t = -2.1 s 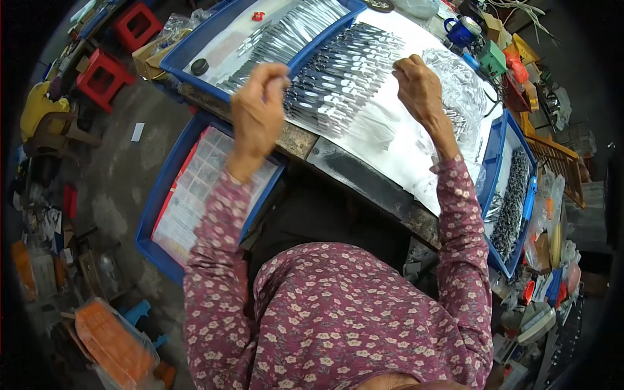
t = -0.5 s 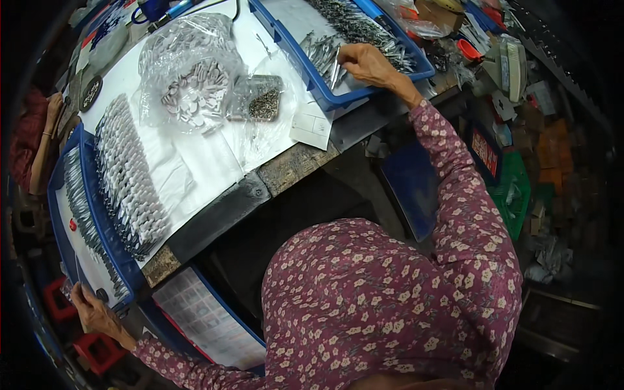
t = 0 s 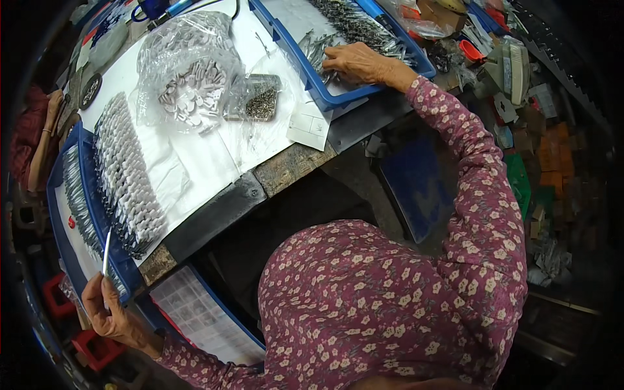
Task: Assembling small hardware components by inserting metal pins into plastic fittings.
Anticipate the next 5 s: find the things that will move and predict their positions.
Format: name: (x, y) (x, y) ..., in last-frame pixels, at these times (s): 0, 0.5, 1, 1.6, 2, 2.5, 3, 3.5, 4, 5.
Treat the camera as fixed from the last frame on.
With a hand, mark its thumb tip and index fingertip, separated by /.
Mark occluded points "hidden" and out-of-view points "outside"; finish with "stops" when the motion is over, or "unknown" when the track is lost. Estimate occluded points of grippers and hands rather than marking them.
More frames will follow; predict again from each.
long silver metal compass leg: (106, 255) (144, 247) (199, 232) (232, 226) (238, 226) (241, 226) (236, 227) (225, 229) (218, 186) (208, 190)
silver compass leg with clamp screw: hidden hidden hidden (245, 223) (244, 223) (246, 223) (243, 223) (228, 225) (220, 182) (210, 187)
left hand: (102, 281)/(97, 276) (124, 264)/(127, 256) (170, 233)/(186, 225) (209, 203)/(208, 201) (212, 199)/(214, 198) (215, 198)/(218, 199) (218, 199)/(222, 202) (219, 196)/(222, 193) (222, 188)/(218, 191) (212, 192)/(207, 194)
right hand: (342, 72)/(328, 65) (348, 68)/(340, 61) (283, 101)/(281, 95) (231, 212)/(212, 192) (226, 212)/(209, 190) (227, 210)/(211, 187) (223, 189)/(212, 189) (216, 189)/(216, 189) (207, 118)/(206, 117) (209, 145)/(211, 144)

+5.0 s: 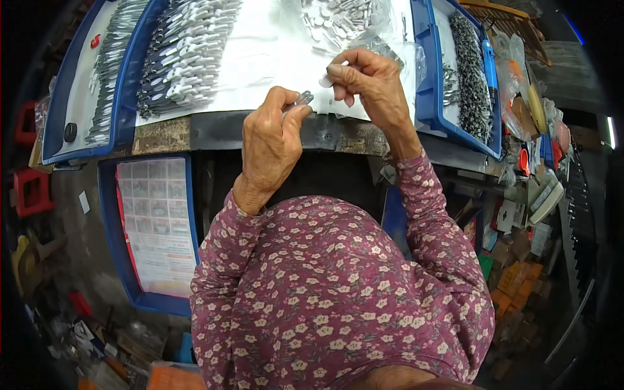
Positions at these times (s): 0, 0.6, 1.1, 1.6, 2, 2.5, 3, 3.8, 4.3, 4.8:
long silver metal compass leg: (299, 102) (305, 110) (300, 125) hidden hidden hidden hidden hidden hidden hidden
white plastic compass head fitting: (329, 79) (329, 96) (314, 118) (316, 168) (324, 213) (326, 221) (328, 223) (329, 224) (327, 219) (328, 217)
left hand: (302, 106)/(295, 104) (308, 115)/(300, 110) (305, 130)/(298, 124) (307, 176)/(304, 167) (320, 221)/(316, 210) (320, 226)/(317, 219) (322, 229)/(320, 220) (325, 229)/(323, 220) (323, 224)/(320, 218) (322, 222)/(317, 217)
right hand: (335, 66)/(331, 67) (342, 81)/(331, 87) (330, 106)/(320, 111) (325, 173)/(318, 158) (331, 221)/(327, 205) (331, 226)/(338, 221) (331, 230)/(331, 220) (333, 229)/(330, 216) (330, 229)/(329, 216) (331, 226)/(325, 209)

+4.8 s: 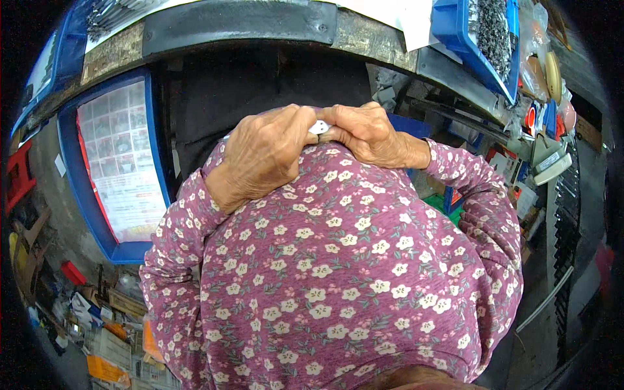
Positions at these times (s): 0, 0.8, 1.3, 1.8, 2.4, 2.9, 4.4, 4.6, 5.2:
long silver metal compass leg: hidden hidden (257, 44) (245, 32) (247, 32) hidden hidden hidden hidden
white plastic compass head fitting: (319, 128) (308, 71) (289, 21) (274, 3) (277, 3) (287, 12) (304, 15) (303, 16) (294, 8)
left hand: (311, 134)/(305, 127) (298, 83)/(294, 73) (283, 34)/(277, 25) (274, 17)/(263, 13) (278, 17)/(265, 9) (285, 26)/(277, 20) (297, 28)/(297, 23) (298, 28)/(297, 23) (294, 22)/(289, 16)
right hand: (323, 139)/(315, 118) (344, 38)/(334, 38) outside outside outside outside outside outside outside

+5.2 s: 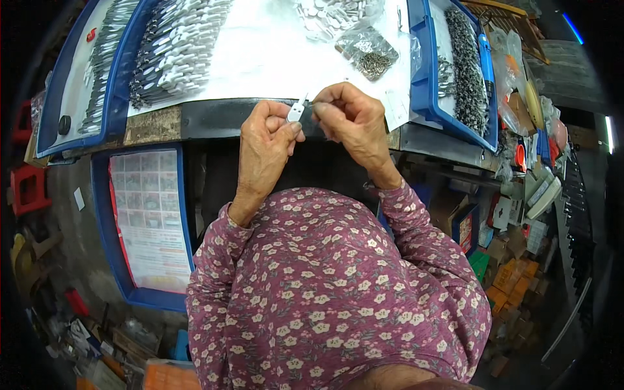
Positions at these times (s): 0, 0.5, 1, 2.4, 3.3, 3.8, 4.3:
white plastic compass head fitting: (296, 111) (293, 112) (297, 114) (308, 120) (307, 124) stops
tiny metal pin: (312, 103) (300, 112) (303, 116) hidden hidden hidden hidden
left hand: (296, 124)/(292, 118) (294, 124)/(289, 119) (293, 126)/(288, 119) (305, 134)/(300, 132) (306, 136)/(301, 133) (304, 137)/(299, 134) (302, 138)/(298, 134)
right hand: (320, 105)/(318, 103) (303, 115)/(307, 109) (308, 119)/(313, 116) (311, 123)/(309, 119) (342, 106)/(334, 107) (377, 64)/(376, 63) (370, 63)/(372, 66)

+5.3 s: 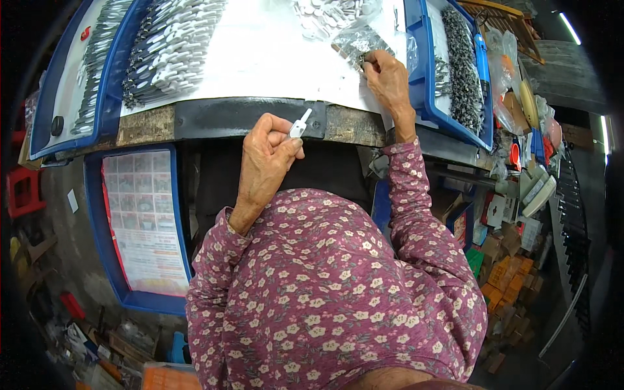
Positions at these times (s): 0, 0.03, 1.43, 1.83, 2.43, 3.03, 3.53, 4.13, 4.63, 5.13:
tiny metal screw: hidden hidden hidden (366, 58) (303, 107) (292, 131) hidden hidden hidden hidden
right hand: (369, 62)/(370, 61) (369, 63)/(370, 62) (371, 60)/(373, 61) (370, 62)/(369, 62) (313, 111)/(310, 105) (300, 128)/(295, 114) (301, 128)/(291, 111) (302, 129)/(295, 110) (306, 129)/(307, 106) (303, 132)/(308, 108)

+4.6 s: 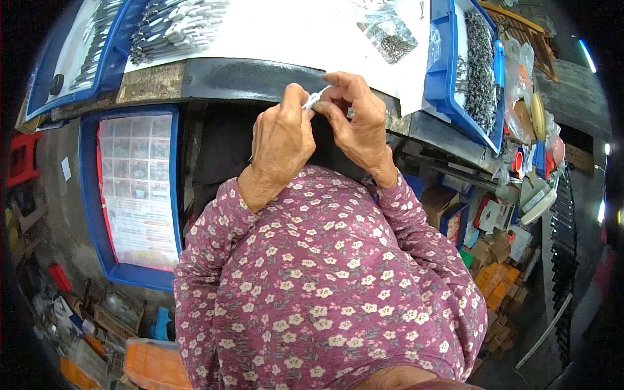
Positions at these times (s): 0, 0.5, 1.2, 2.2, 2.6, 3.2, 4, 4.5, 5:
long silver metal compass leg: hidden hidden (297, 127) (302, 135) (304, 139) (305, 135) (309, 137) (308, 136) hidden
white plastic compass head fitting: (314, 98) (316, 99) (318, 109) (324, 106) (327, 109) (328, 115) (329, 117) (330, 115) (320, 105)
left hand: (308, 109)/(304, 101) (307, 111)/(303, 103) (312, 122)/(308, 117) (325, 114)/(318, 117) (324, 110)/(318, 115) (318, 110)/(317, 119) (318, 110)/(315, 118) (318, 109)/(316, 119) (314, 108)/(312, 106)
right hand: (324, 101)/(330, 78) (321, 104)/(329, 81) (316, 114)/(320, 106) (330, 101)/(323, 103) (335, 97)/(326, 105) (332, 100)/(326, 104) (334, 99)/(328, 106) (333, 97)/(325, 108) (333, 87)/(319, 92)

